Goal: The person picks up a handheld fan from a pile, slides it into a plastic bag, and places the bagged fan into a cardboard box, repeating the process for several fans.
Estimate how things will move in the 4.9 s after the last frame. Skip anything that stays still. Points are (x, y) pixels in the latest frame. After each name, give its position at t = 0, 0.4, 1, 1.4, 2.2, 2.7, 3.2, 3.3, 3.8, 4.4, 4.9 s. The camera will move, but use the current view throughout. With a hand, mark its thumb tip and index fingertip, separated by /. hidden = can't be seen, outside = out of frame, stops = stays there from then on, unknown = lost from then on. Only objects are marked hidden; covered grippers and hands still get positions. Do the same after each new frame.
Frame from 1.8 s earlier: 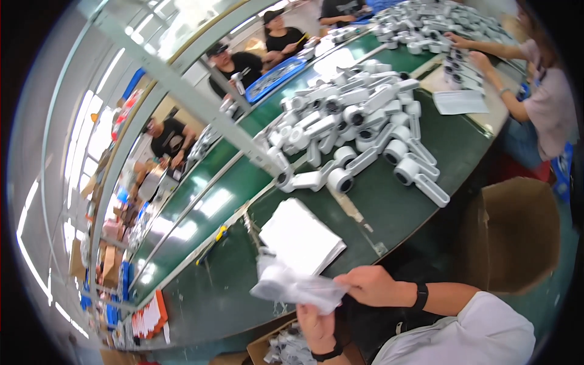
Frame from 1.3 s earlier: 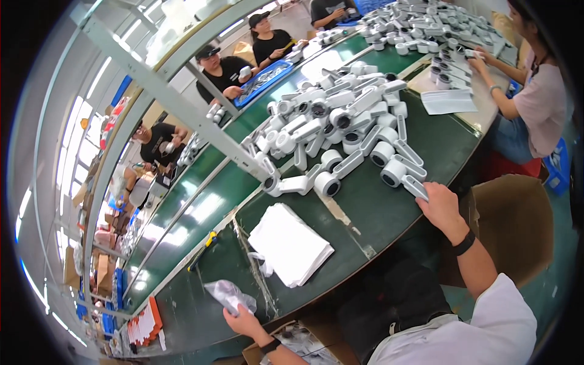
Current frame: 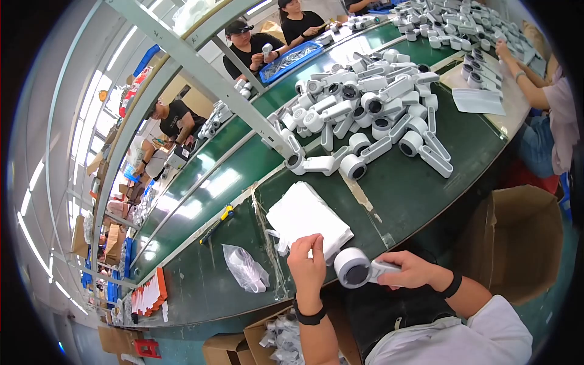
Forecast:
white handheld fan: (365, 269) (354, 265) (350, 251) (355, 239) (241, 298) (238, 271) stops
white handheld fan: (424, 152) (424, 152) (424, 152) (424, 152) (424, 152) (423, 152) (419, 174) (413, 194) (394, 239) (369, 277) (353, 265)
clear plastic bag: (313, 231) (321, 241) (336, 246) (356, 239) (241, 296) (236, 269) stops
clear plastic bag: hidden hidden hidden hidden hidden hidden hidden hidden (309, 226) (325, 237) (323, 244)
left hand: (319, 238)/(316, 237) (321, 249)/(321, 248) (344, 260)/(342, 256) (354, 275)/(349, 265) (261, 306)/(253, 301) (242, 286)/(229, 287) (322, 244)/(316, 239) (324, 244)/(319, 241) (313, 239)/(311, 237) (329, 251)/(327, 248) (322, 254)/(323, 252)
right hand: (381, 279)/(372, 269) (372, 275)/(360, 245) (360, 269)/(358, 247) (364, 252)/(362, 230) (372, 265)/(370, 260) (439, 173)/(445, 159) (432, 204)/(427, 190) (431, 222)/(422, 200) (405, 263)/(394, 249) (389, 286)/(379, 272) (374, 272)/(369, 257)

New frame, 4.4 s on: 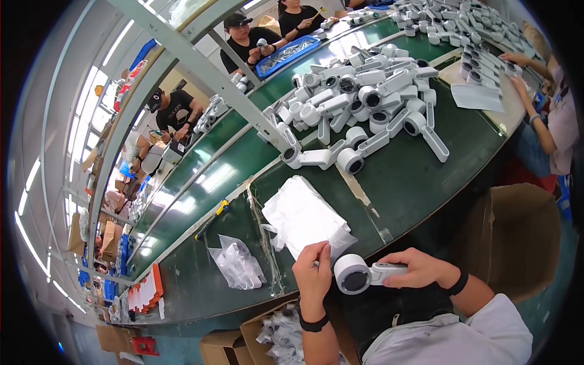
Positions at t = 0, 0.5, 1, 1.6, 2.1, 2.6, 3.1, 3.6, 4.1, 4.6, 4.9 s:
white handheld fan: (367, 274) (350, 262) (348, 246) (338, 251) (302, 281) (217, 292) (217, 279) stops
white handheld fan: (426, 134) (426, 134) (426, 134) (426, 134) (426, 134) (426, 134) (425, 135) (437, 175) (404, 217) (355, 217) (366, 208)
clear plastic bag: (321, 234) (319, 240) (338, 242) (337, 246) (304, 279) (215, 291) (216, 277) stops
clear plastic bag: hidden hidden hidden hidden hidden hidden hidden hidden (308, 227) (321, 233) (332, 240)
left hand: (325, 247)/(323, 244) (318, 250)/(319, 248) (355, 263)/(354, 258) (354, 267)/(348, 248) (322, 295)/(317, 271) (231, 300)/(221, 301) (230, 283)/(216, 284) (326, 255)/(318, 245) (329, 247)/(326, 245) (349, 249)/(341, 242) (329, 246)/(327, 243)
right hand: (386, 283)/(376, 269) (371, 269)/(366, 253) (361, 260)/(360, 241) (351, 262)/(353, 241) (354, 259)/(351, 257) (371, 259)/(368, 254) (437, 156)/(446, 143) (438, 207)/(431, 183) (400, 252)/(396, 225) (351, 243)/(355, 227) (361, 233)/(366, 220)

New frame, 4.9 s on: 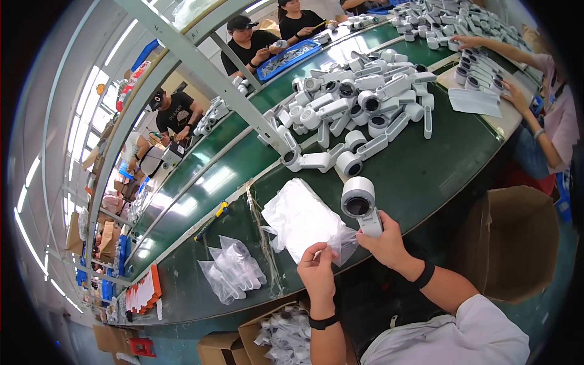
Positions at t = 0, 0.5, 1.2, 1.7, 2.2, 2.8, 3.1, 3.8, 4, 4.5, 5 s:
white handheld fan: (364, 209) (371, 208) (391, 228) (380, 255) (386, 269) (370, 245) (371, 244) (368, 241) (376, 228) (371, 219) (380, 219)
clear plastic bag: (330, 241) (338, 233) (345, 235) (345, 245) (352, 247) (349, 236) (353, 232) (355, 223) (364, 213) (351, 215) (368, 223)
left hand: (327, 247)/(325, 244) (339, 244)/(335, 240) (346, 247)/(341, 242) (346, 254)/(345, 249) (341, 253)/(339, 246) (349, 255)/(348, 250) (359, 256)/(359, 251) (371, 265)/(372, 260) (383, 271)/(382, 266) (379, 263)/(369, 257) (393, 277)/(391, 273)
right hand: (359, 234)/(364, 222) (367, 231)/(372, 216) (393, 245)/(393, 225) (395, 260)/(379, 236) (398, 267)/(383, 237) (383, 252)/(374, 236) (379, 251)/(378, 231) (380, 248)/(375, 228) (388, 238)/(381, 230) (386, 238)/(380, 219) (390, 239)/(388, 216)

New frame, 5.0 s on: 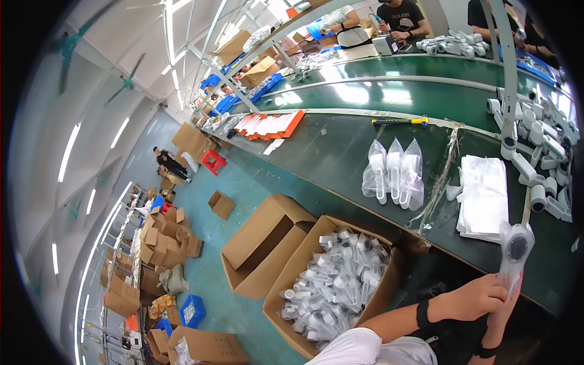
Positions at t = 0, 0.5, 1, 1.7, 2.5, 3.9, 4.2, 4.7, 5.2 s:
white handheld fan: (514, 260) (502, 268) (493, 269) (477, 266) (458, 250) (482, 235) (449, 246) (406, 276) (420, 305)
clear plastic bag: (515, 254) (505, 264) (497, 265) (477, 264) (456, 245) (475, 236) (447, 238) (408, 272) (420, 302)
left hand: (490, 309)/(496, 304) (493, 289)/(502, 261) (484, 284)/(496, 266) (474, 277)/(485, 267) (461, 249)/(466, 239) (452, 287)/(455, 273) (459, 264)/(468, 258) (408, 289)/(410, 279) (405, 325)/(414, 311)
right hand: (505, 282)/(517, 264) (495, 284)/(508, 270) (507, 281)/(507, 278) (499, 293)/(497, 288) (465, 294)/(493, 271) (483, 275)/(489, 261) (458, 287)/(469, 274) (445, 297)/(461, 272) (434, 298)/(440, 278)

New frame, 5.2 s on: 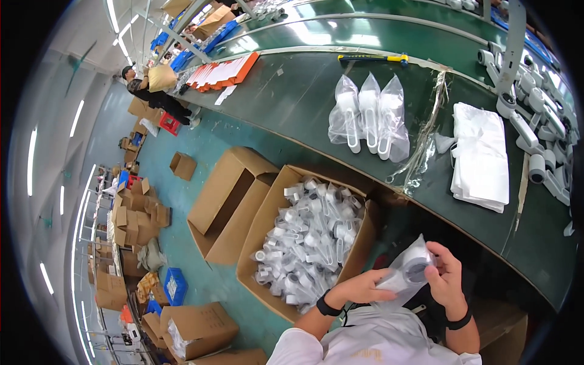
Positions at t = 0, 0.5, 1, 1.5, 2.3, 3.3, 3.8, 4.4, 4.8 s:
white handheld fan in a clear bag: (392, 120) (392, 120) (392, 120) (392, 120) (392, 120) (386, 116) (386, 116) (294, 173) (298, 235)
white handheld fan: (370, 116) (370, 116) (370, 116) (370, 116) (370, 116) (370, 106) (368, 105) (277, 168) (285, 233)
white handheld fan: (347, 115) (347, 115) (347, 115) (347, 115) (347, 115) (352, 104) (349, 104) (261, 178) (276, 243)
white handheld fan: (407, 275) (303, 245) (309, 115) (334, 105) (327, 110) (328, 113) (326, 114) (248, 189) (268, 255)
clear plastic bag: (370, 112) (370, 112) (370, 112) (370, 112) (370, 112) (370, 103) (368, 103) (277, 166) (285, 232)
clear plastic bag: (345, 112) (345, 112) (345, 112) (345, 112) (345, 112) (351, 102) (349, 102) (259, 176) (276, 242)
clear plastic bag: (406, 272) (302, 242) (308, 111) (334, 103) (327, 110) (327, 114) (324, 115) (247, 188) (267, 253)
left hand: (390, 296)/(399, 279) (312, 261)/(310, 251) (318, 134)/(301, 124) (374, 123)/(350, 105) (370, 132)/(354, 114) (373, 134)/(364, 121) (372, 134)/(361, 126) (299, 193)/(283, 188) (302, 246)/(290, 244)
right hand: (424, 271)/(429, 246) (502, 233)/(502, 225) (494, 228)/(493, 226) (495, 226)/(494, 226) (492, 226)/(492, 227) (493, 226)/(493, 227) (493, 225)/(493, 227) (495, 228)/(495, 229) (495, 230)/(494, 230)

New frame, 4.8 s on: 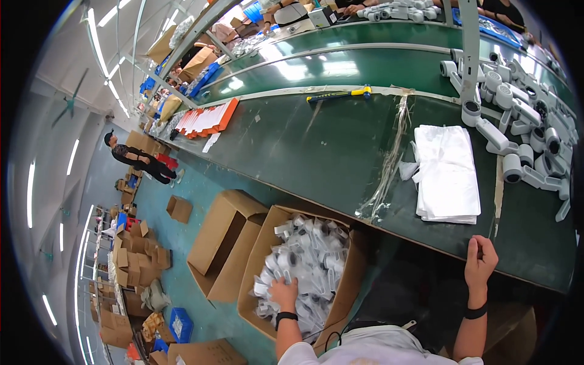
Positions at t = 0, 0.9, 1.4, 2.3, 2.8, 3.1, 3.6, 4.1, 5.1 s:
white handheld fan in a clear bag: (288, 270) (289, 240) hidden hidden hidden hidden hidden hidden hidden
white handheld fan: (276, 269) (279, 235) hidden hidden hidden hidden hidden hidden hidden
white handheld fan: (269, 279) (274, 244) hidden hidden hidden hidden hidden hidden hidden
white handheld fan: (264, 290) (271, 262) hidden hidden hidden hidden hidden hidden hidden
white handheld fan: (525, 174) (525, 174) (525, 174) (525, 174) (512, 174) (518, 185) (503, 208) stops
clear plastic bag: (276, 268) (280, 234) hidden hidden hidden hidden hidden hidden hidden
clear plastic bag: (269, 278) (274, 244) hidden hidden hidden hidden hidden hidden hidden
clear plastic bag: (263, 289) (270, 262) hidden hidden hidden hidden hidden hidden hidden
left hand: (295, 280)/(284, 279) (294, 244)/(285, 246) (296, 242)/(288, 243) (365, 176)/(364, 172) (367, 176)/(367, 174) (376, 178)/(375, 173) (446, 209)/(445, 198) (442, 204)/(440, 198) (439, 198)/(438, 183)
right hand: (474, 240)/(474, 240) (477, 245)/(477, 248) (469, 247)/(470, 248) (505, 228)/(510, 221) (519, 190)/(527, 177) (515, 205)/(520, 202) (498, 222)/(497, 219) stops

